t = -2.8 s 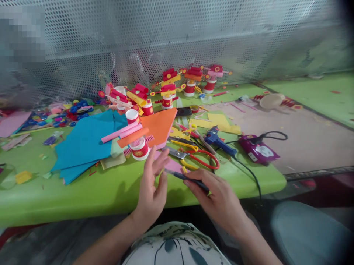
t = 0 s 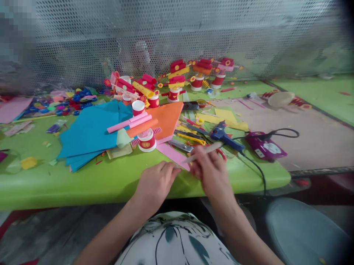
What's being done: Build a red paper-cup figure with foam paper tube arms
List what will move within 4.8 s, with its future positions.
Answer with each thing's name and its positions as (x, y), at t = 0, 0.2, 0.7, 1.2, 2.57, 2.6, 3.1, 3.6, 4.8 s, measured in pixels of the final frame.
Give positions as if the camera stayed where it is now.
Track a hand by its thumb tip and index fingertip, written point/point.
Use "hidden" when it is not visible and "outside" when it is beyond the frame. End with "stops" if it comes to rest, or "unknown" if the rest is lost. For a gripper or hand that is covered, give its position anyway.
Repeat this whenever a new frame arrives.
off-white craft knife: (204, 152) (222, 144) (194, 137) (178, 129) (159, 134) (159, 134) (163, 134) (161, 138) (158, 137)
left hand: (175, 169)/(172, 172) (163, 170)/(164, 170) (117, 150)/(116, 151) (142, 134)/(135, 129) (144, 136)/(139, 129) stops
right hand: (203, 143)/(199, 154) (227, 133)/(217, 143) (196, 130)/(190, 135) (167, 128)/(164, 128) (146, 134)/(147, 132) (145, 134)/(146, 132) (149, 134)/(148, 130) (149, 137)/(149, 133) (146, 135)/(146, 132)

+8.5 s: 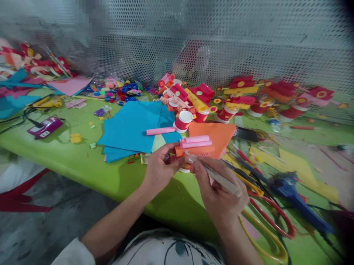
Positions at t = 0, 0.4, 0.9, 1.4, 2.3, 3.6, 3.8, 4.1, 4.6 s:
off-white craft knife: (215, 174) (214, 175) (222, 177) (218, 175) (227, 177) (227, 175) stops
right hand: (196, 163)/(198, 160) (196, 163)/(198, 161) (201, 165)/(204, 161) (199, 162)/(203, 160) (207, 162)/(211, 160) (207, 161)/(210, 159) stops

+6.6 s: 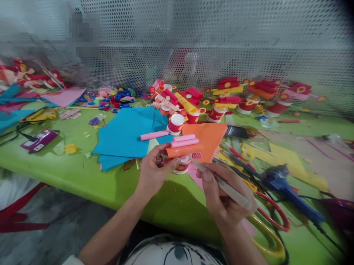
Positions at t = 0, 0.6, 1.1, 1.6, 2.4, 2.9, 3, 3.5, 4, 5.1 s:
off-white craft knife: (223, 185) (221, 183) (219, 174) (217, 173) (217, 173) (219, 173) (218, 173) (221, 173) (221, 173) (209, 176)
right hand: (202, 172)/(202, 166) (199, 169)/(207, 165) (201, 162)/(205, 161) (199, 161)/(204, 161) (199, 161)/(204, 160) (200, 161)/(205, 160) (200, 161)/(205, 160) (203, 161)/(208, 161) (204, 161)/(208, 161) (192, 166)/(193, 163)

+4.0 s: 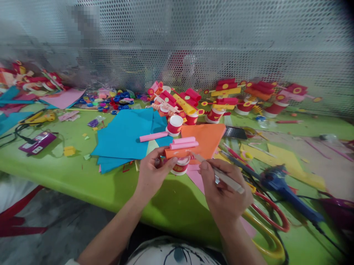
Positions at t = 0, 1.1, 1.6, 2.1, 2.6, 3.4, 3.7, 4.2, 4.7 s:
off-white craft knife: (220, 174) (207, 177) stops
right hand: (202, 162)/(207, 162) (191, 167)/(192, 164) stops

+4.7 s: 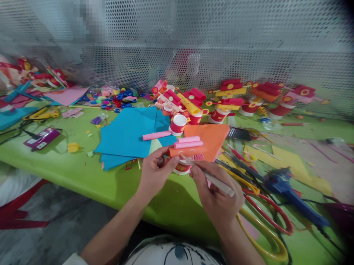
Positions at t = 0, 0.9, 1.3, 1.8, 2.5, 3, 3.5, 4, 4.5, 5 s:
off-white craft knife: (209, 177) (224, 179) (221, 176) stops
right hand: (193, 167)/(195, 164) (205, 167)/(208, 164) (204, 165)/(205, 161) stops

